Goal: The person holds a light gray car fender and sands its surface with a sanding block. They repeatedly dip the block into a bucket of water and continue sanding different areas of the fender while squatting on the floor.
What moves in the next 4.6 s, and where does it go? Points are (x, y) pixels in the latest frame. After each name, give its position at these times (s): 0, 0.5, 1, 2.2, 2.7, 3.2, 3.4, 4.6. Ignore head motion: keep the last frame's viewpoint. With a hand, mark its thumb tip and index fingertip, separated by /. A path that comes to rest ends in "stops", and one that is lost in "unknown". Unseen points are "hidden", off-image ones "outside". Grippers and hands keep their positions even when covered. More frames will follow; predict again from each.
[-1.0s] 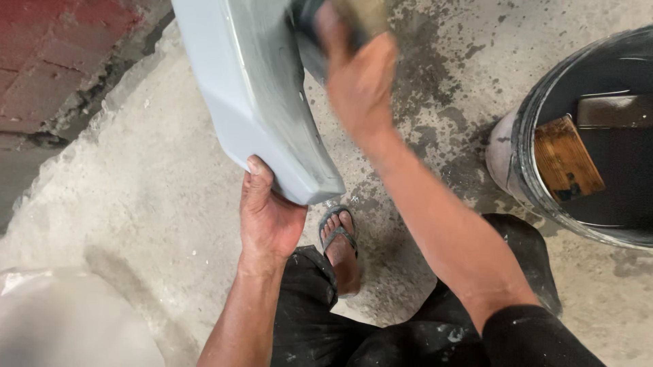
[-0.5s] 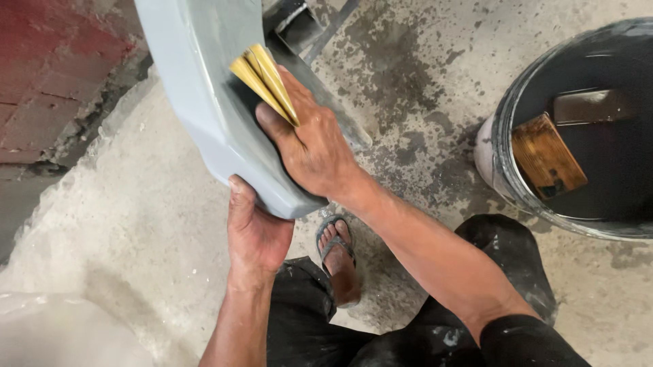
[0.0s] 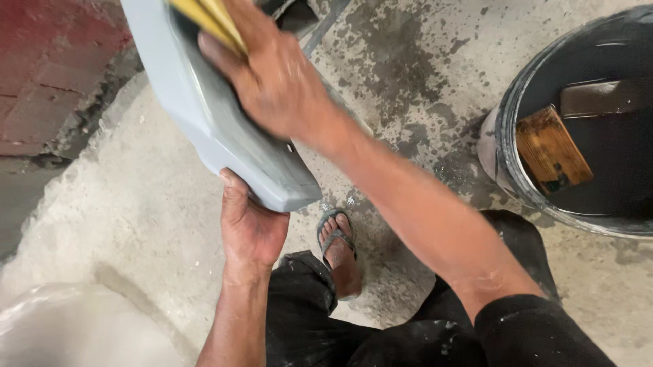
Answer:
light gray car fender: (199, 87) (204, 82) (135, 124) (6, 90) (6, 90) (6, 90) (6, 90) (103, 31)
black and yellow sanding block: (209, 31) (217, 14) (596, 105) (454, 100) (395, 160) (384, 147) (379, 96) (242, 123)
left hand: (221, 173)/(249, 141) (220, 170)/(248, 141) (261, 164)/(288, 146) (448, 235)/(415, 152) (396, 225)/(364, 161) (292, 211)/(295, 185) (299, 215)/(254, 188) (283, 137)/(237, 110)
right hand: (219, 47)/outside (239, 42)/(241, 38) (585, 140)/(604, 141) (484, 106)/(473, 96) (427, 175)/(406, 158) (391, 175)/(363, 160) (378, 126)/(359, 106) outside

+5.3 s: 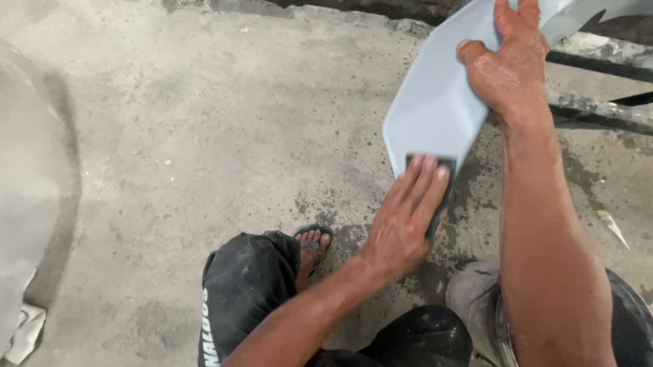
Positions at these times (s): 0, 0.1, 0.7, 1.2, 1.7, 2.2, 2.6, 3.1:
light gray car fender: (459, 71) (459, 71) (450, 76) (446, 85) (446, 83) (447, 85) (449, 91) (447, 99)
black and yellow sanding block: (432, 189) (450, 146) (438, 173) (416, 150) (425, 189) (415, 140) (400, 127) (376, 168)
left hand: (444, 204)/(450, 157) (451, 194)/(453, 151) (446, 196)/(442, 156) (437, 180)/(406, 143) (435, 182)/(409, 146) (435, 172)/(410, 138) (395, 180)/(390, 142) (386, 193)/(388, 163)
right hand: (467, 48)/outside (467, 49)/(489, 4) (471, 48)/(498, 6) (468, 48)/(496, 10) (466, 46)/(482, 18) (467, 47)/(478, 21) (471, 49)/(493, 17) (471, 51)/(498, 25)

